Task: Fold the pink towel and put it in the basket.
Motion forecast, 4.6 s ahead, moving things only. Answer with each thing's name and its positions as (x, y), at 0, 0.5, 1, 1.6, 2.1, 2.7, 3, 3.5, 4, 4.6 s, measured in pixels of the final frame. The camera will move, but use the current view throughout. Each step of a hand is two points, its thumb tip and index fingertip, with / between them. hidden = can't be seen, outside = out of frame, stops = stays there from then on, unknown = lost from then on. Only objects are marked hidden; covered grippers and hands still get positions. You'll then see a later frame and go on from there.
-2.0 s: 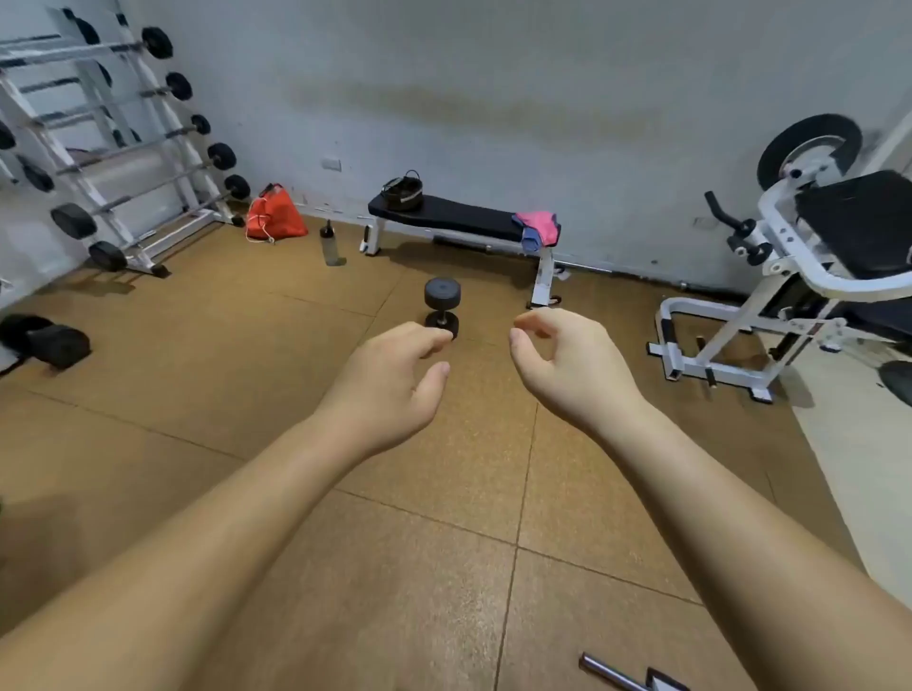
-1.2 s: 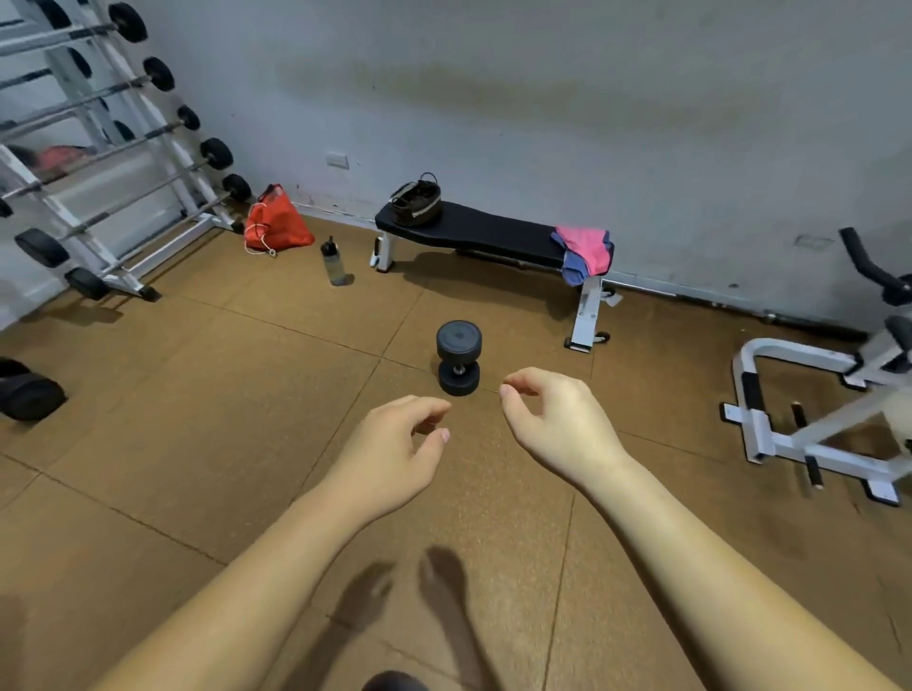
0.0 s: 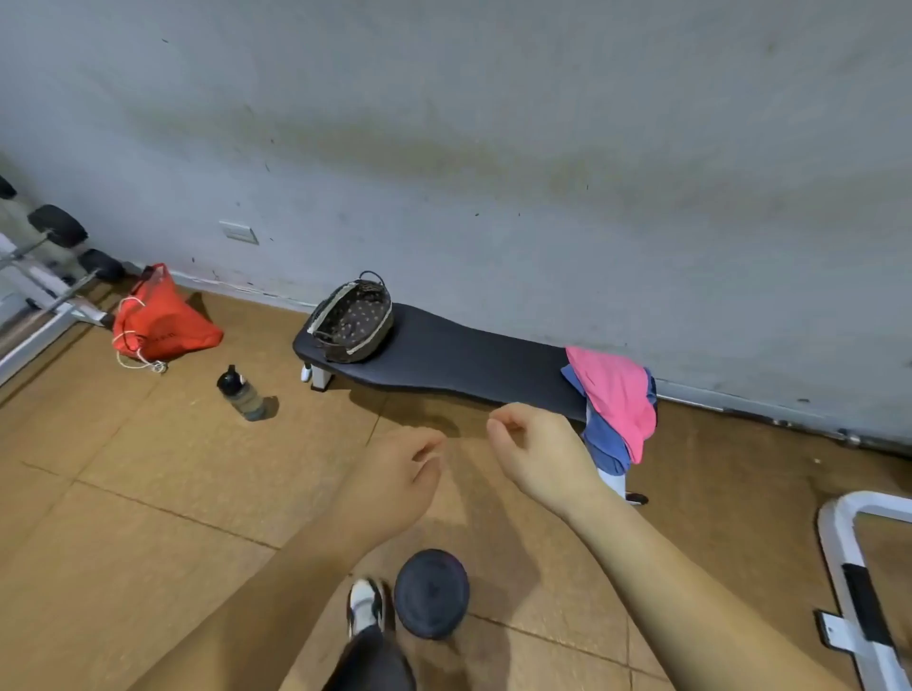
pink towel: (617, 395) (617, 395) (617, 395) (626, 379) (539, 367) (505, 353) (486, 384) (462, 366) (465, 370) (457, 362)
left hand: (434, 462)/(445, 450) (482, 304)/(492, 297) (577, 331)/(582, 332) (555, 362)/(565, 354) (535, 325)/(541, 329) (448, 325)/(455, 328) (420, 327)/(430, 332) (416, 325)/(421, 329) (442, 348)/(437, 335) (432, 352)/(424, 333)
right hand: (494, 424)/(484, 427) (525, 293)/(519, 300) (600, 345)/(596, 345) (595, 355)/(593, 355) (557, 330)/(561, 325) (542, 331)/(536, 342) (529, 333)/(524, 346) (508, 337)/(512, 350) (492, 343)/(494, 339) (460, 366)/(475, 350)

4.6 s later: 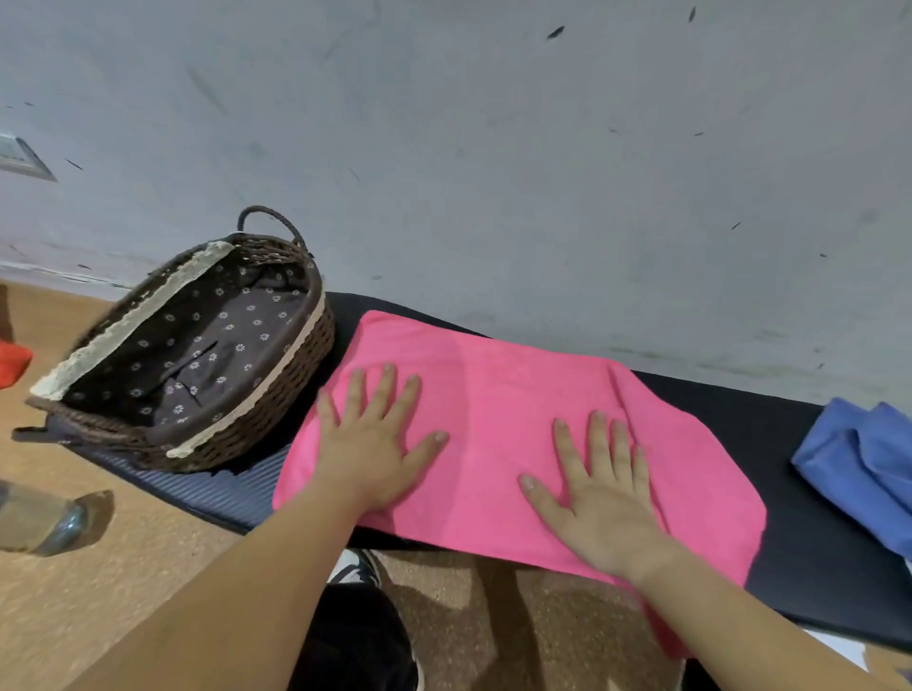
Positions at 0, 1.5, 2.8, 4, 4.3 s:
pink towel: (513, 456) (654, 485) (833, 555) (556, 439) (533, 464)
left hand: (440, 428)/(414, 369) (738, 387)/(758, 359) (857, 404)/(883, 397) (455, 335)/(455, 333) (429, 389)/(427, 397)
right hand: (526, 475)/(558, 416) (861, 474)/(856, 511) outside (451, 425)/(450, 409) (512, 430)/(497, 434)

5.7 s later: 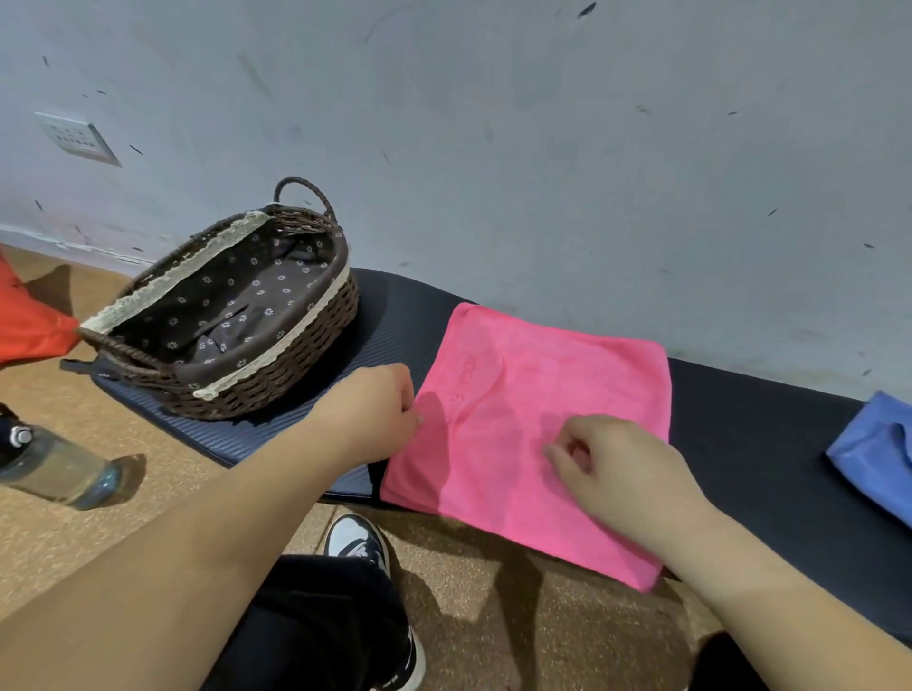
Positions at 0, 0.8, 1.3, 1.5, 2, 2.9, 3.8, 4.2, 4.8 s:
pink towel: (530, 435) (546, 443) (538, 441) (544, 442) (569, 429) (665, 434) (670, 462) (661, 505) (630, 458)
left hand: (421, 411)/(404, 409) (469, 330)/(462, 322) (450, 319)/(447, 314) (472, 316)/(469, 305) (572, 388)/(545, 344) (618, 485)/(617, 428) (519, 487)/(535, 482) (506, 460)/(542, 461) (520, 381)/(523, 371)
right hand: (546, 445)/(566, 460) (603, 385)/(611, 364) (602, 388)/(607, 360) (599, 388)/(598, 355) (636, 426)/(663, 387) (683, 493)/(702, 437) (813, 577)/(776, 570) (820, 546)/(806, 533) (747, 425)/(744, 429)

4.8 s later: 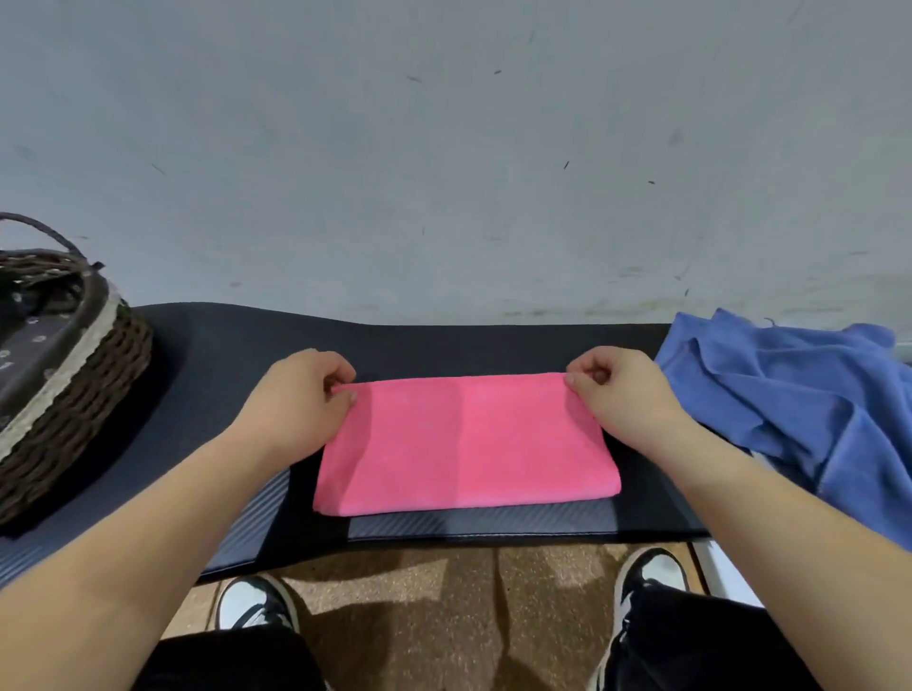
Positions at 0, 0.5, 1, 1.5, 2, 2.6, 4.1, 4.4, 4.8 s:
pink towel: (467, 442) (451, 445) (430, 443) (491, 441) (527, 451) (519, 440) (480, 419) (487, 426) (480, 432)
left hand: (348, 392)/(351, 379) (375, 416)/(356, 409) (340, 396)/(327, 399) (459, 354)/(447, 365) (519, 400)/(531, 392) (543, 477)/(545, 405) (490, 418)/(501, 381) (498, 449)/(521, 405) (485, 455)/(445, 435)
right hand: (573, 375)/(570, 380) (502, 448)/(508, 382) (497, 451)/(501, 381) (545, 399)/(545, 413) (538, 417)/(559, 441) (552, 417)/(550, 375) (504, 450)/(504, 387) (544, 391)/(518, 345) (494, 408)/(494, 365)

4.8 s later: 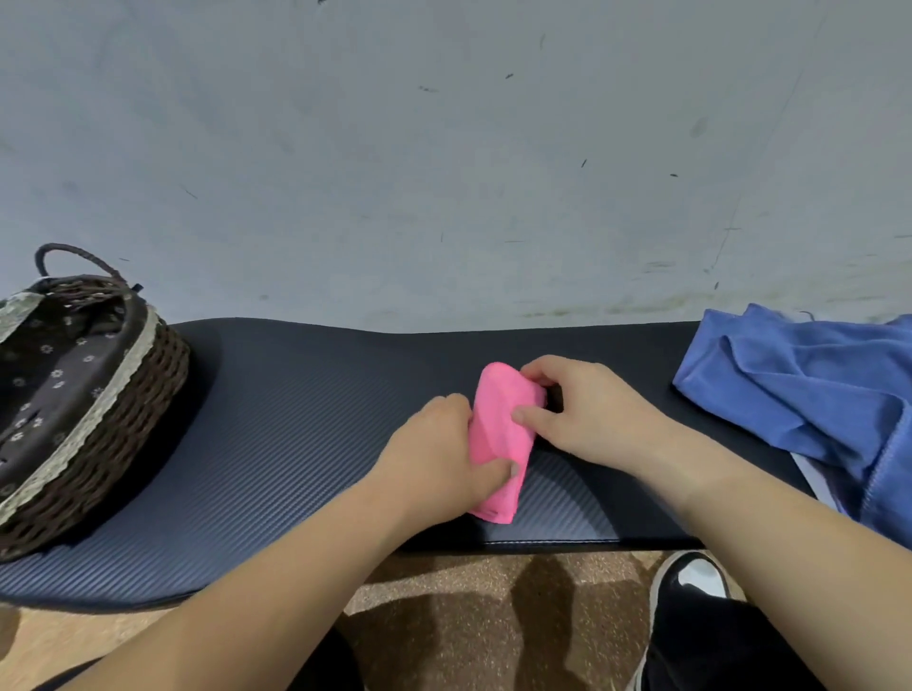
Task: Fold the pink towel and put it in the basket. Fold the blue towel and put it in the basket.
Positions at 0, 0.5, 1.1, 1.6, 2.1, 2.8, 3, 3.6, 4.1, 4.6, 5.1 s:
pink towel: (503, 439) (447, 416) (141, 340) (80, 319) (140, 354) (79, 348) stops
blue towel: (812, 396) (812, 396) (812, 396) (812, 396) (812, 396) (812, 396) (812, 396) outside outside (705, 469) (551, 453)
left hand: (509, 462)/(469, 443) (401, 461)/(385, 409) outside/(0, 335) outside (59, 336)/(63, 316) (122, 309)/(150, 300) (356, 379)/(379, 378) (655, 434)/(665, 399) (664, 416)/(663, 333) (515, 384)/(517, 376) (361, 335)/(372, 342)
right hand: (516, 414)/(515, 370) (471, 440)/(480, 401) (114, 354)/(176, 332) (54, 328)/(102, 303) (102, 329)/(130, 308) (212, 341)/(212, 358) (405, 377)/(415, 395) (805, 401)/(807, 385) (708, 387)/(721, 393) (673, 348)/(680, 355) (620, 340)/(628, 371)

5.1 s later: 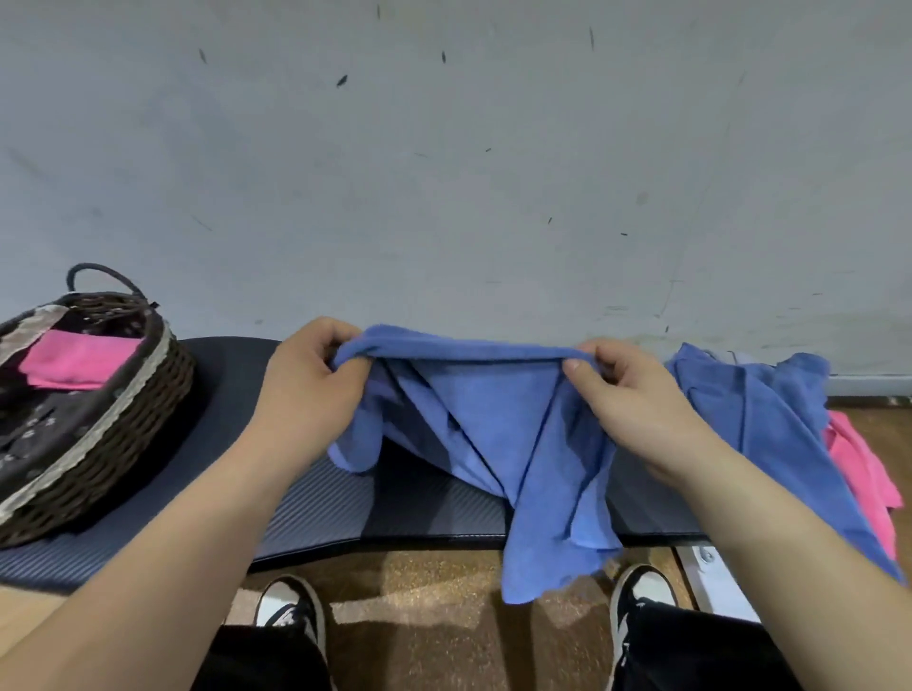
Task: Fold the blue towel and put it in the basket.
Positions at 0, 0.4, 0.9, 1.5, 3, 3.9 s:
blue towel: (499, 427) (449, 455) (414, 503) (439, 462) (403, 442) (415, 441)
left hand: (358, 349)/(367, 355) (242, 399)/(246, 404) (244, 417)/(214, 425) (313, 389)/(307, 349) (327, 475)/(316, 421) (558, 434)/(568, 401)
right hand: (564, 361)/(571, 386) (575, 356)/(575, 373) (585, 356)/(592, 370) (553, 366)/(560, 343) (394, 492)/(421, 418) (623, 449)/(670, 478)

